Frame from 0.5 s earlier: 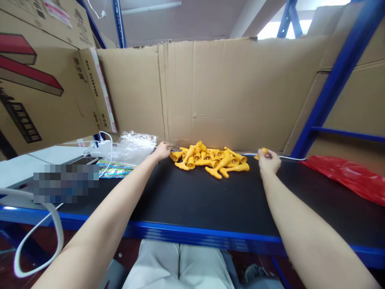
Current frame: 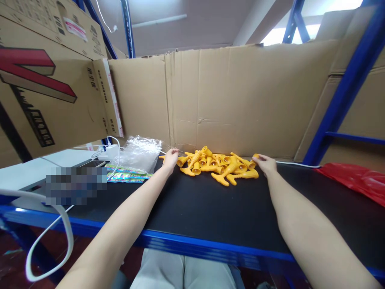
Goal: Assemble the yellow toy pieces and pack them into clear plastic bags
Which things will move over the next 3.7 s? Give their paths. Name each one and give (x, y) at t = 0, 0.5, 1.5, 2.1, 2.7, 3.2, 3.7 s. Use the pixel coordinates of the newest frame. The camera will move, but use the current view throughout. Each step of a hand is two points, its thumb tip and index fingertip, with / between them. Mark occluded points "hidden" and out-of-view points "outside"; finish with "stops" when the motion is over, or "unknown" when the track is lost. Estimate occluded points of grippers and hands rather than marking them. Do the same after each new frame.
yellow toy piece: (259, 158) (249, 157) stops
yellow toy piece: hidden hidden (228, 141) (205, 148) (200, 152) hidden hidden
yellow toy piece: hidden hidden hidden hidden (187, 155) (183, 155) (168, 147)
left hand: (178, 155)/(180, 151) (177, 156)/(179, 152) (187, 153)/(194, 146) (195, 161)/(195, 144) (190, 156)/(190, 151) (184, 157)/(184, 152) (169, 154)/(173, 150)

